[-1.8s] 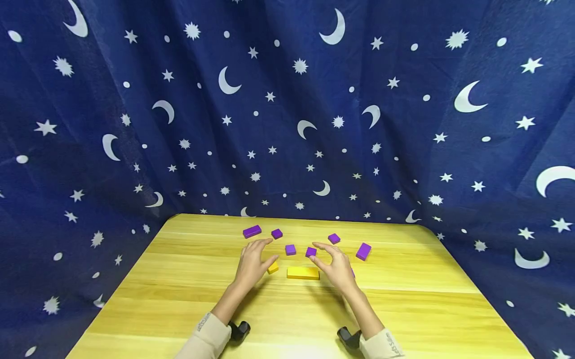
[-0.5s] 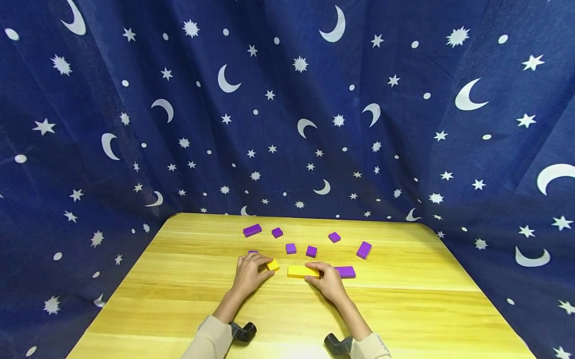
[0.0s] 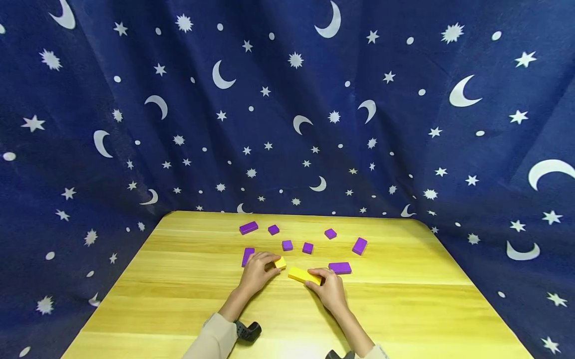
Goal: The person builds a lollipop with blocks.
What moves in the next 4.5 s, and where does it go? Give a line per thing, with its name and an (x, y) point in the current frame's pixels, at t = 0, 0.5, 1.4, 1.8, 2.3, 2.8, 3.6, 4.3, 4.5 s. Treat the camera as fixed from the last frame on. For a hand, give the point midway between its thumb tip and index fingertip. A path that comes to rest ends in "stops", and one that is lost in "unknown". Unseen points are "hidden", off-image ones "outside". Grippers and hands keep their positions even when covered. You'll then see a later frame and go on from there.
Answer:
long yellow block: (305, 276) (307, 280) (305, 284) (305, 285) (301, 290) stops
small yellow square block: (280, 262) (282, 264) (282, 264) (282, 264) (282, 265) (282, 264) (282, 265) (297, 267) (297, 268)
left hand: (286, 267) (288, 267) (288, 267) (288, 267) (288, 267) (288, 266) (286, 265) (300, 267) (301, 268)
right hand: (313, 280) (314, 288) (312, 285) (309, 288) (305, 294) stops

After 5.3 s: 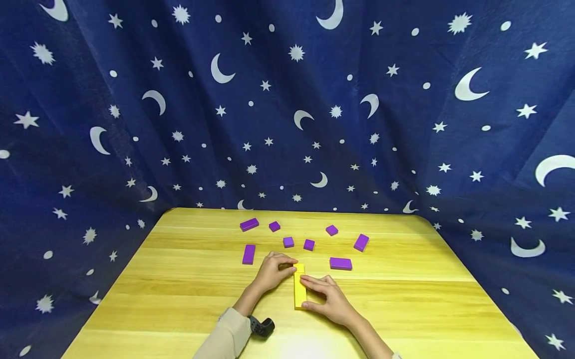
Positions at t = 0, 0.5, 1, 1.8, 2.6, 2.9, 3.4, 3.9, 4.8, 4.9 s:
left hand: (302, 268) (303, 268) (303, 269) (302, 267) (302, 268) (303, 268) (302, 267) (281, 245) (255, 255) (259, 255)

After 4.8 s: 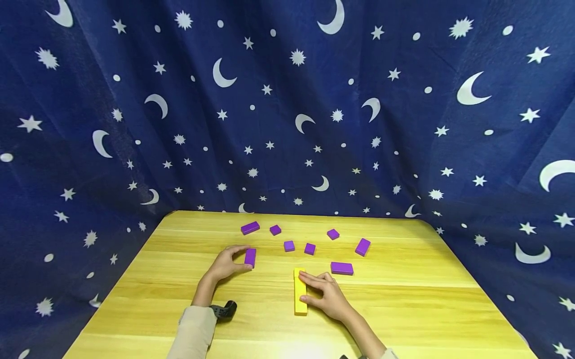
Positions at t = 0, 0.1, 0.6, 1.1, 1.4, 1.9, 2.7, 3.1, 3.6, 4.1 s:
purple rectangular block: (250, 258) (253, 257) (277, 268) (277, 267) (277, 267) (279, 267) (281, 268) (284, 265) (292, 262) (297, 262)
left hand: (256, 259) (259, 259) (284, 269) (280, 265) (282, 270) (283, 270) (281, 271) (285, 266) (293, 263) (295, 263)

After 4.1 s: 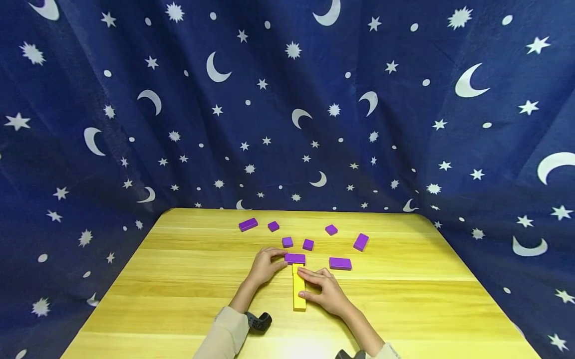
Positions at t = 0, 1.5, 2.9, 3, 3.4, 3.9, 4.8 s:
left hand: (293, 260) (289, 240) (296, 250) (296, 250) (297, 250) (295, 246) (314, 246)

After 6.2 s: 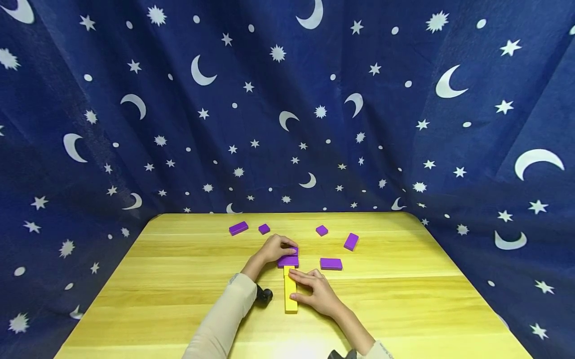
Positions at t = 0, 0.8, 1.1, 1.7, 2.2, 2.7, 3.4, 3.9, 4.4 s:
purple rectangular block: (238, 228) (238, 228) (238, 228) (238, 228) (239, 229) (252, 244) (262, 255) stops
left hand: (303, 251) (300, 251) (277, 232) (234, 230) (239, 233) (252, 250) (265, 257) stops

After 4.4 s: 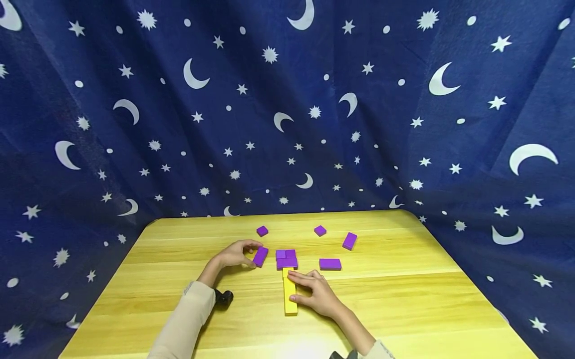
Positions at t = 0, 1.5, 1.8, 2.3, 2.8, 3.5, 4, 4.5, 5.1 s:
small purple square block: (262, 231) (262, 231) (262, 231) (262, 231) (262, 231) (262, 231) (262, 231) (262, 230) (284, 234)
left hand: (264, 259) (273, 254) (274, 254) (274, 254) (274, 254) (273, 251) (264, 230) (265, 233) (287, 235)

